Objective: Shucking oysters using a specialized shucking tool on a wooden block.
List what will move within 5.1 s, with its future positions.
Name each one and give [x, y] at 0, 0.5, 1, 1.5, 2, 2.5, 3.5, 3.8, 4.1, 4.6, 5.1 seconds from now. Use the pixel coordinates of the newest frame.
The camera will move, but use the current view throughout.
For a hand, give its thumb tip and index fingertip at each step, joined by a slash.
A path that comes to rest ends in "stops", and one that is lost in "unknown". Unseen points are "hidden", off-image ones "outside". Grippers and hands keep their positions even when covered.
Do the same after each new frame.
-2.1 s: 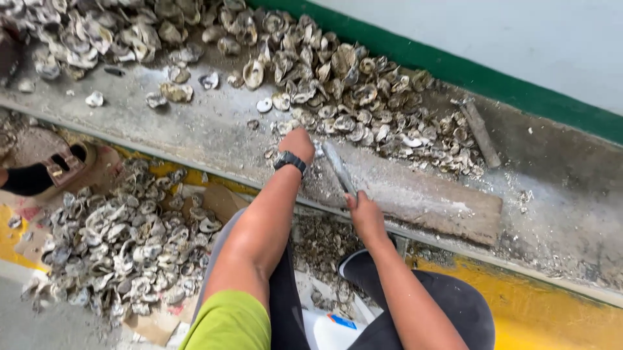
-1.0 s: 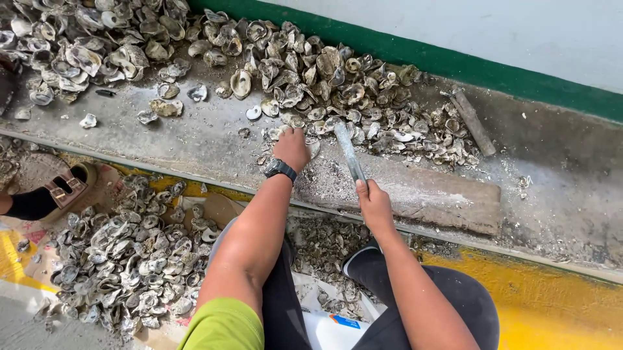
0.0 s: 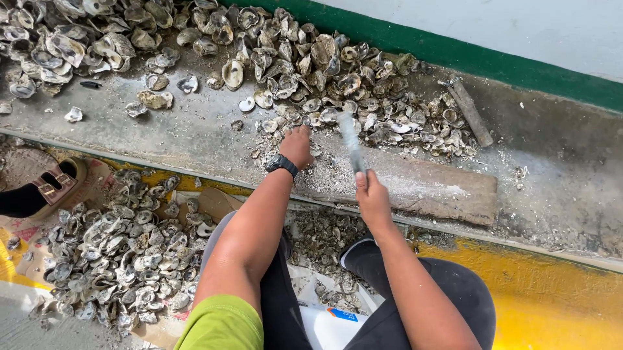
metal pipe shucking tool: [357, 163] [351, 177] [350, 176] [370, 160] [351, 168] [343, 173] [416, 169] [452, 172] [438, 174] [430, 175] [434, 171]
oyster shell: [314, 149] [313, 155] [311, 146] [312, 142] [307, 150] [308, 149] [192, 210] hidden hidden hidden hidden
left hand: [311, 159]/[307, 134] [313, 161]/[306, 133] [312, 158]/[305, 137] [308, 142]/[308, 139] [300, 152]/[294, 143] [299, 145]/[297, 142] [198, 208]/[173, 195] [327, 135]/[331, 124] [384, 132]/[390, 129] [360, 123]/[369, 116] [371, 131]/[369, 124]
right hand: [358, 174]/[360, 179] [353, 184]/[358, 194] [356, 185]/[360, 192] [374, 170]/[371, 182] [353, 177]/[357, 188] [345, 181]/[351, 189] [416, 156]/[409, 164] [464, 156]/[453, 162] [452, 153]/[441, 160] [442, 153]/[433, 160] [438, 154]/[430, 161]

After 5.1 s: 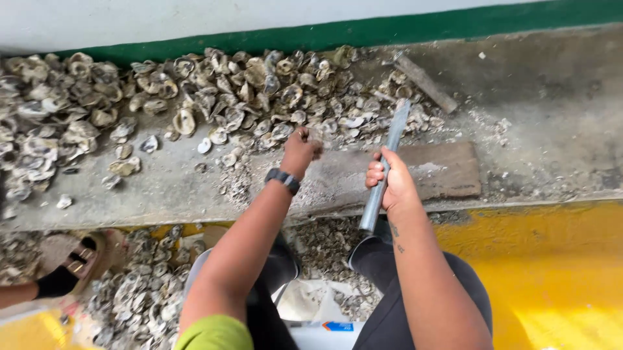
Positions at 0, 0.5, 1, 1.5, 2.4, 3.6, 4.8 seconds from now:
metal pipe shucking tool: [385, 166] [321, 193] [316, 205] [324, 203] [319, 195] [387, 163] [323, 180]
oyster shell: [315, 141] [273, 178] [276, 177] [280, 176] [284, 182] [315, 210] [270, 170]
left hand: [319, 142]/[316, 135] [271, 181]/[268, 176] [274, 184]/[261, 172] [274, 176]/[266, 171] [270, 179]/[268, 177] [317, 223]/[321, 208] [261, 166]/[259, 170]
right hand: [383, 148]/[378, 157] [314, 191]/[316, 202] [312, 211]/[328, 207] [321, 205]/[330, 216] [315, 210]/[326, 213] [396, 154]/[378, 168] [322, 183]/[328, 197]

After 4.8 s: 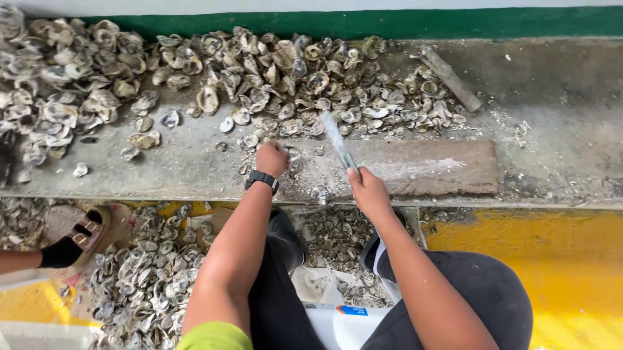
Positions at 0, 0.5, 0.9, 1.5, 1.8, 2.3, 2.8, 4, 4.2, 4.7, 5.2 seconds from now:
metal pipe shucking tool: [350, 165] [335, 175] [328, 183] [327, 187] [329, 185] [363, 168] [355, 175] [380, 194] [385, 204] [390, 194] [384, 191]
oyster shell: [292, 154] [296, 158] [296, 159] [296, 159] [295, 156] [289, 149] [288, 160] [173, 252] hidden hidden hidden
left hand: [283, 149]/[280, 152] [286, 153]/[282, 157] [287, 154]/[282, 157] [289, 154]/[284, 157] [289, 152]/[284, 156] [282, 149]/[284, 145] [289, 171]/[287, 153] [175, 250]/[160, 241] [201, 204]/[180, 193] [297, 122]/[293, 113] [300, 128]/[294, 118]
right hand: [350, 168]/[353, 182] [332, 186]/[343, 191] [332, 188]/[343, 192] [331, 190]/[343, 194] [330, 192]/[345, 198] [366, 165]/[358, 179] [354, 177]/[357, 185] [365, 191]/[373, 202] [363, 200]/[375, 211] [369, 187]/[381, 202] [365, 185]/[373, 197]

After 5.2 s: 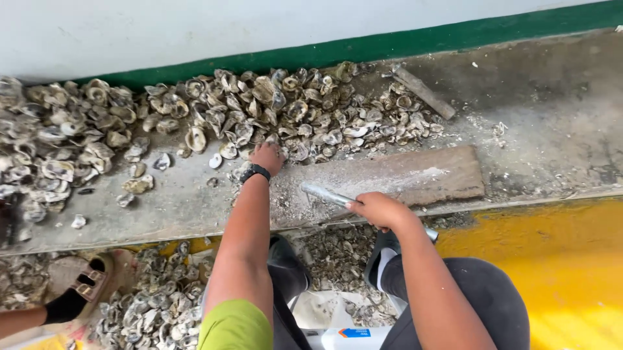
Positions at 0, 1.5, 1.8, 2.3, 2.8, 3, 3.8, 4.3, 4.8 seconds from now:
metal pipe shucking tool: [368, 209] [320, 200] [331, 195] [329, 213] [327, 195] [322, 213] [331, 195] [327, 204] [328, 198]
oyster shell: [275, 148] [284, 187] [284, 186] [287, 191] [288, 192] [284, 189] [290, 185] [290, 183] [295, 181]
left hand: [285, 157]/[279, 148] [279, 185]/[276, 180] [274, 185]/[275, 181] [276, 187]/[276, 185] [279, 191]/[278, 188] [281, 188]/[277, 188] [278, 183]/[266, 182] [285, 184]/[277, 181] [290, 185]/[281, 186]
right hand: [348, 206]/[359, 216] [326, 211]/[334, 209] [331, 206]/[338, 206] [326, 216]/[339, 211] [329, 212]/[342, 217] [328, 208]/[338, 213] [335, 200]/[348, 208] [330, 208]/[343, 214] [335, 206]/[347, 211]

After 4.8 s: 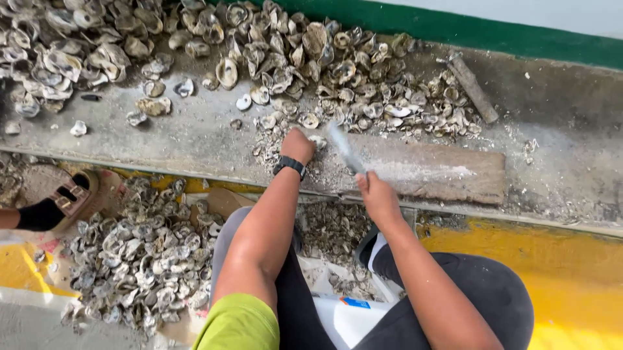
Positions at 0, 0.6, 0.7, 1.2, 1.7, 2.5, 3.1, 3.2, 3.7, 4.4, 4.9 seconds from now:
metal pipe shucking tool: [355, 165] [356, 171] [355, 165] [365, 157] [371, 181] [374, 167] [361, 164] [353, 169] [348, 171] [344, 176] [348, 168]
oyster shell: [317, 142] [317, 147] [316, 143] [317, 145] [245, 152] hidden hidden hidden hidden hidden hidden
small pale oyster shell: [309, 121] [309, 121] [309, 121] [309, 121] [309, 121] [310, 110] [293, 140] [293, 144] [302, 145] [303, 144] [303, 133]
left hand: [311, 144]/[301, 143] [308, 144]/[300, 141] [307, 144]/[298, 140] [306, 145]/[298, 142] [235, 149]/[228, 148] [309, 115]/[315, 110] [285, 139]/[285, 144] [285, 136]/[283, 142] [298, 146]/[296, 155] [301, 147]/[294, 158] [299, 136]/[293, 136]
right hand: [362, 175]/[369, 183] [358, 179]/[369, 187] [361, 177]/[369, 186] [366, 169]/[371, 178] [366, 171]/[366, 186] [369, 165]/[374, 176] [355, 163]/[358, 172] [349, 171]/[353, 174] [346, 175]/[352, 179] [347, 179]/[355, 184] [351, 172]/[357, 183]

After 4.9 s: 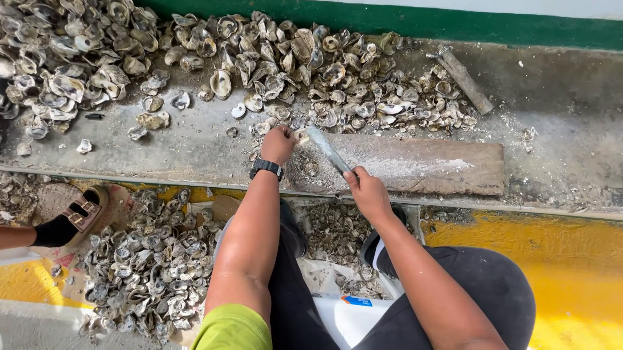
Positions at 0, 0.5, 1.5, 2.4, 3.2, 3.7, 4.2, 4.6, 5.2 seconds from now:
metal pipe shucking tool: [344, 169] [360, 153] [386, 164] [385, 162] [347, 168] [345, 172] [343, 174] [343, 176] [367, 189]
small pale oyster shell: [300, 137] [313, 141] [181, 222] hidden hidden hidden hidden hidden hidden
oyster shell: hidden hidden hidden [274, 107] [303, 152] [304, 152] [305, 153] [304, 153] [261, 146]
left hand: [296, 140]/[290, 141] [305, 141]/[304, 141] [186, 219]/[159, 217] [264, 99]/[274, 102] [291, 149]/[290, 148] [292, 150]/[290, 147] [292, 149]/[290, 147] [291, 148]/[290, 148] [251, 146]/[251, 144]
right hand: [346, 173]/[353, 183] [357, 163]/[361, 168] [396, 150]/[379, 161] [393, 149]/[378, 161] [346, 169]/[354, 180] [344, 176]/[353, 187] [342, 178]/[353, 186] [342, 179]/[353, 188] [361, 166]/[358, 184]

